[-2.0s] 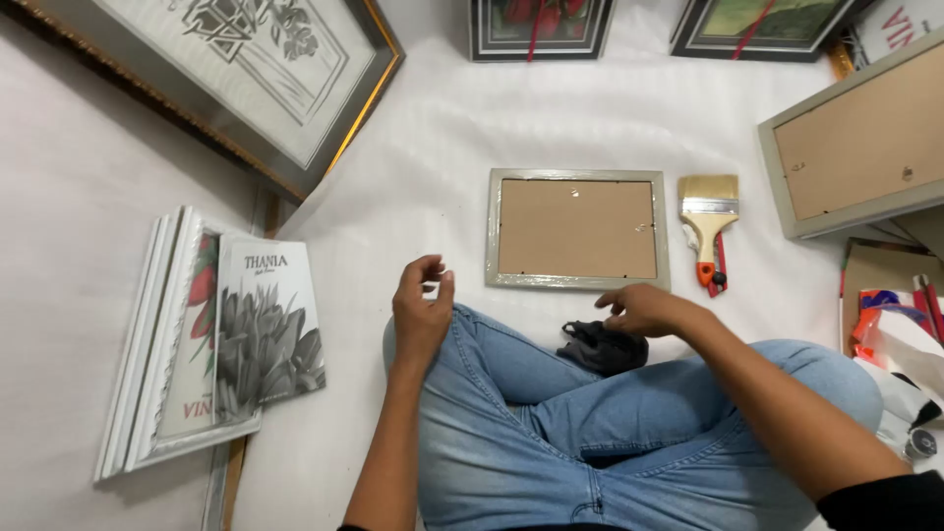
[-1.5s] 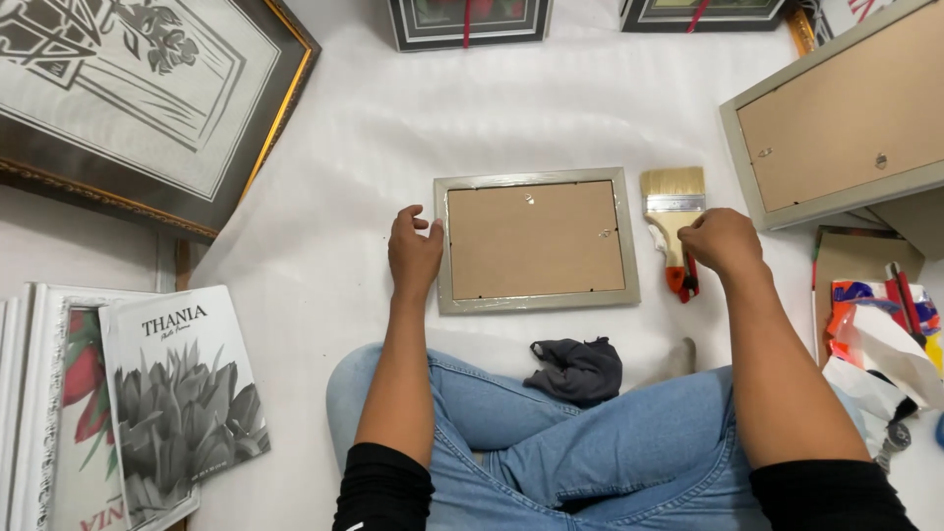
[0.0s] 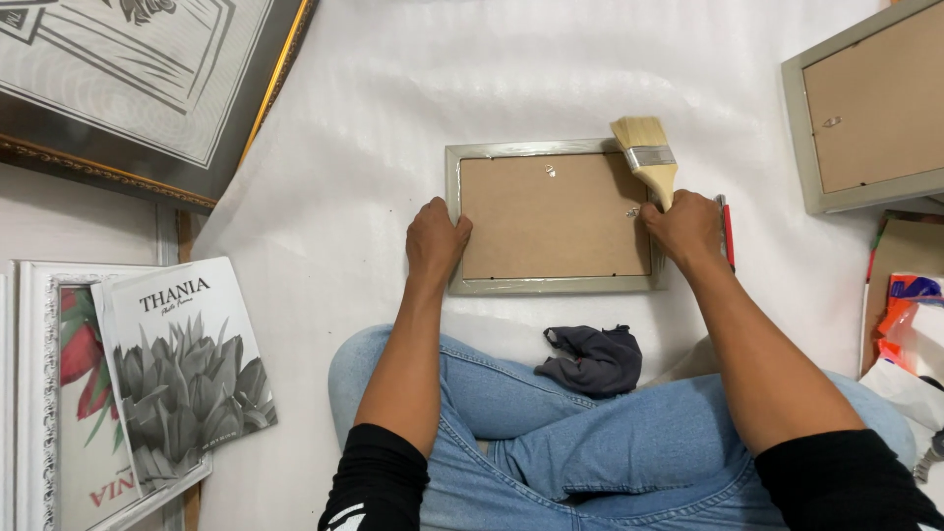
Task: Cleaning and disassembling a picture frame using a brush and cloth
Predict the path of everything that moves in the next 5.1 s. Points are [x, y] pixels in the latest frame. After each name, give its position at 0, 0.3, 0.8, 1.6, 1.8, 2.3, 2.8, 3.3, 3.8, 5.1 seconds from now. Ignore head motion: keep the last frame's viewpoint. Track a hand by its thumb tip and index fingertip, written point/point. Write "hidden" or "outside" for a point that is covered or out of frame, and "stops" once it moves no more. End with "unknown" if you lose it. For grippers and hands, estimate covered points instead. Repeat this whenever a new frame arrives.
wide paintbrush with orange-tipped handle: [653, 170] [642, 174] [639, 172] [689, 111] [700, 87] [583, 218] [516, 246] [519, 258] [518, 252] [532, 262]
black-and-white THANIA tulip paper inserts: [189, 369] [189, 369] [189, 369] [189, 369] [189, 369] [189, 369] [189, 369] [189, 369] [189, 369] [213, 342]
ornate white frame with red tulip print: [86, 398] [86, 398] [86, 398] [86, 398] [86, 398] [86, 398] [86, 398] [86, 398] [86, 398] [100, 374]
left hand: [461, 221]/[448, 223] [466, 221]/[448, 221] [462, 222]/[449, 223] [464, 206]/[434, 203] [462, 205]/[436, 203] [473, 215]/[445, 206] [468, 227]/[445, 212] [472, 231]/[446, 212] [473, 229]/[446, 209] [174, 352]/[167, 359]
right hand: [649, 210]/[669, 219] [643, 214]/[667, 221] [646, 212]/[665, 218] [704, 165]/[730, 117] [756, 141]/[746, 92] [600, 213]/[598, 210] [549, 240]/[540, 228] [543, 254]/[538, 243] [552, 256]/[542, 245] [550, 248]/[551, 244]

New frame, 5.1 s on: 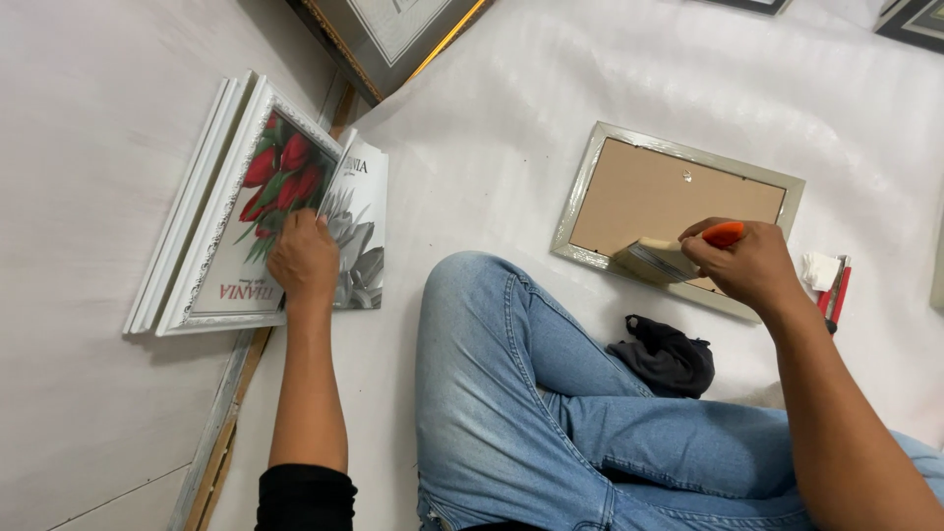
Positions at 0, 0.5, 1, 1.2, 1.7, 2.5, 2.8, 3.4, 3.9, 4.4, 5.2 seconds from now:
wide paintbrush with orange-tipped handle: [667, 252] [671, 255] [674, 253] [674, 252] [675, 254] [676, 251] [683, 254] [644, 234] [821, 279] [844, 257] [863, 212]
black-and-white THANIA tulip paper inserts: [351, 224] [382, 199] [333, 213] [327, 214] [329, 225] [335, 230] [341, 225] [344, 244] stops
ornate white frame with red tulip print: [258, 214] [274, 230] [260, 218] [267, 218] [260, 228] stops
left hand: [320, 219]/[312, 223] [338, 180]/[331, 188] [275, 192]/[281, 190] [285, 194]/[281, 193] [278, 203]/[261, 206] [289, 204]/[271, 196] [365, 195]/[327, 153] [613, 176]/[595, 151] [612, 184]/[582, 158] stops
right hand: [689, 246]/[686, 245] [689, 247]/[687, 247] [693, 245]/[691, 243] [695, 246]/[693, 244] [698, 248]/[695, 245] [698, 244]/[697, 239] [697, 256]/[701, 249] [660, 255]/[655, 233] [854, 288]/[837, 280] [874, 247]/[866, 265] [893, 197]/[882, 225]

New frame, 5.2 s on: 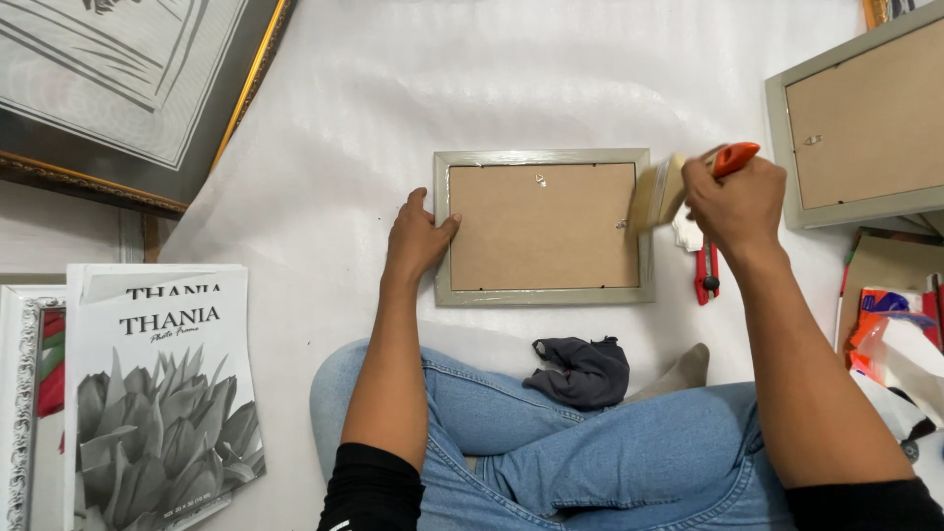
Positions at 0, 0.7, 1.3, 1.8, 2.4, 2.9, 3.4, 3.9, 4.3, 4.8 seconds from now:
wide paintbrush with orange-tipped handle: [674, 187] [469, 232] [676, 162] [515, 204] [657, 228] [642, 238] [666, 143] [674, 142] [486, 261] [486, 174]
left hand: [456, 220]/[422, 196] [439, 219]/[435, 212] stops
right hand: [692, 168]/[692, 195] [491, 211]/[491, 228] [701, 152]/[704, 167] [546, 185]/[544, 187] [671, 226]/[678, 223] [658, 224]/[658, 234] [685, 139]/[685, 141] [695, 137]/[695, 142] [512, 255]/[511, 250] [507, 152]/[513, 163]

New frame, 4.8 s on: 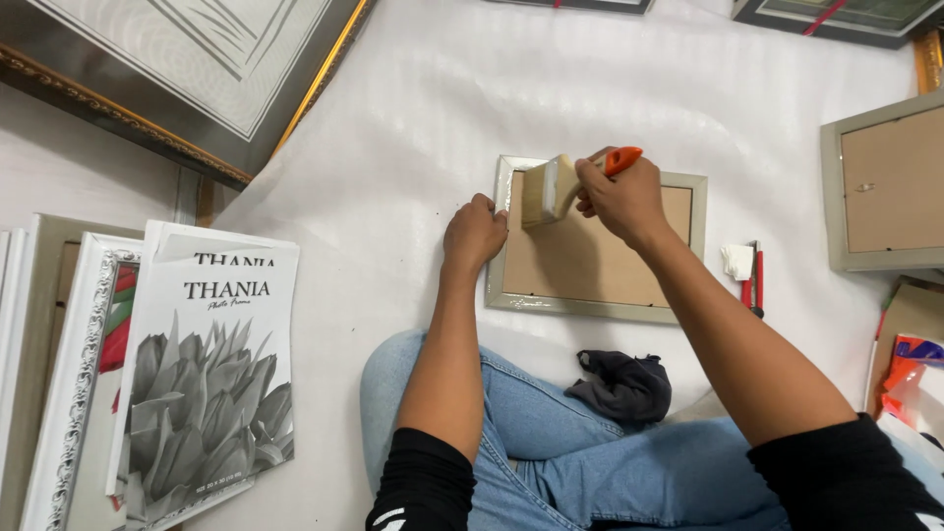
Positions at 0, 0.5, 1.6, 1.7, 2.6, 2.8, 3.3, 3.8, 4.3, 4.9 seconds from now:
wide paintbrush with orange-tipped handle: [562, 186] [694, 230] [549, 286] [553, 238] [799, 262] [827, 368] [804, 380] [854, 365] stops
left hand: [500, 215]/[488, 212] [504, 215]/[488, 211] [508, 219]/[491, 212] [509, 216]/[491, 209] [510, 227]/[486, 210] [503, 226]/[486, 211] [506, 245]/[485, 240] [503, 236]/[485, 234] stops
right hand: [577, 166]/[579, 178] [708, 204]/[704, 211] [571, 248]/[570, 254] [569, 204]/[570, 214] [767, 231]/[773, 238] [746, 299]/[743, 296] [720, 333]/[743, 325] [680, 251]/[702, 252] [686, 250]/[702, 257] [695, 258]/[703, 260]

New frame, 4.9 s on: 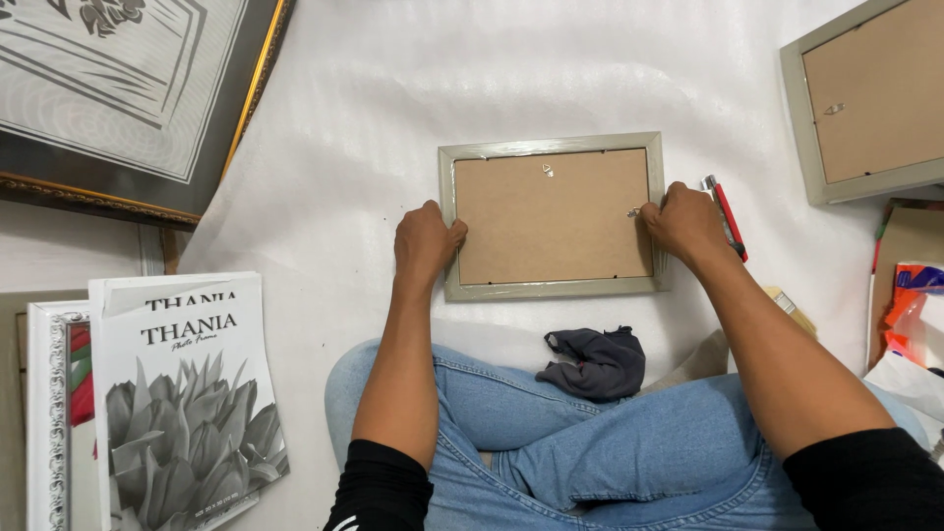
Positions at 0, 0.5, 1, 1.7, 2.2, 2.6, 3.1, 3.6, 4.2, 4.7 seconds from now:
wide paintbrush with orange-tipped handle: [780, 302] [780, 302] [780, 302] [780, 302] [739, 338] [516, 305] [595, 302] [626, 205] [467, 138] [669, 123]
right hand: [655, 214]/[669, 214] [656, 215]/[670, 215] [699, 203]/[696, 199] [717, 231]/[746, 210] [719, 279]/[743, 257] [617, 196]/[621, 202] [681, 239]/[694, 248] [680, 145]/[693, 178] [538, 94]/[543, 99] [733, 81]/[735, 105]

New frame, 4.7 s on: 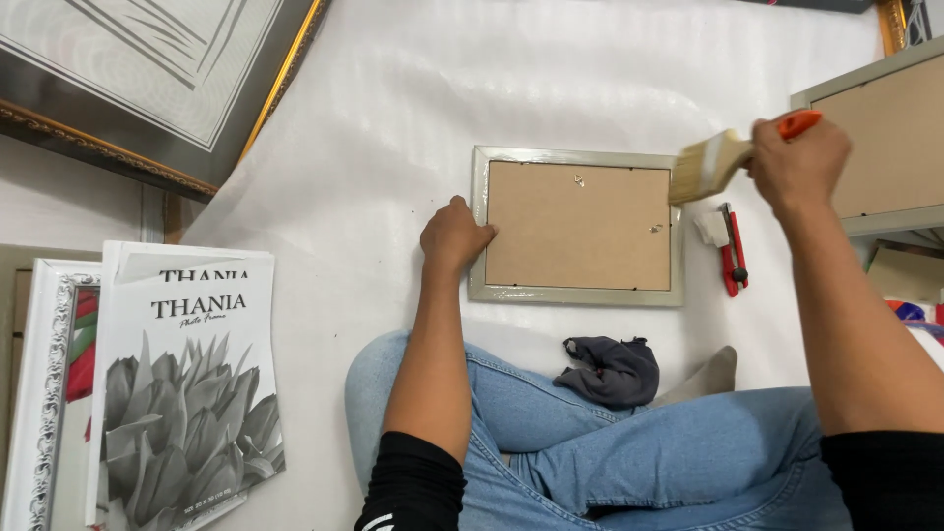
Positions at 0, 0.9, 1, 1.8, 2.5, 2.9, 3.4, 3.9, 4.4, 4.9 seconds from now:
wide paintbrush with orange-tipped handle: [726, 158] [708, 259] [713, 284] [748, 334] stops
dark gray cloth: [611, 370] [611, 370] [611, 370] [591, 373] [610, 226] [550, 217] [535, 200] [633, 200] [586, 232] [509, 257]
right hand: [770, 126]/[771, 148] [699, 271]/[699, 266] [712, 298]/[714, 293] [604, 380]/[596, 356] [602, 244]/[606, 223] [534, 237]/[541, 214] [530, 218]/[528, 192] [624, 214]/[633, 200] [588, 247]/[576, 228] [504, 278]/[499, 263]

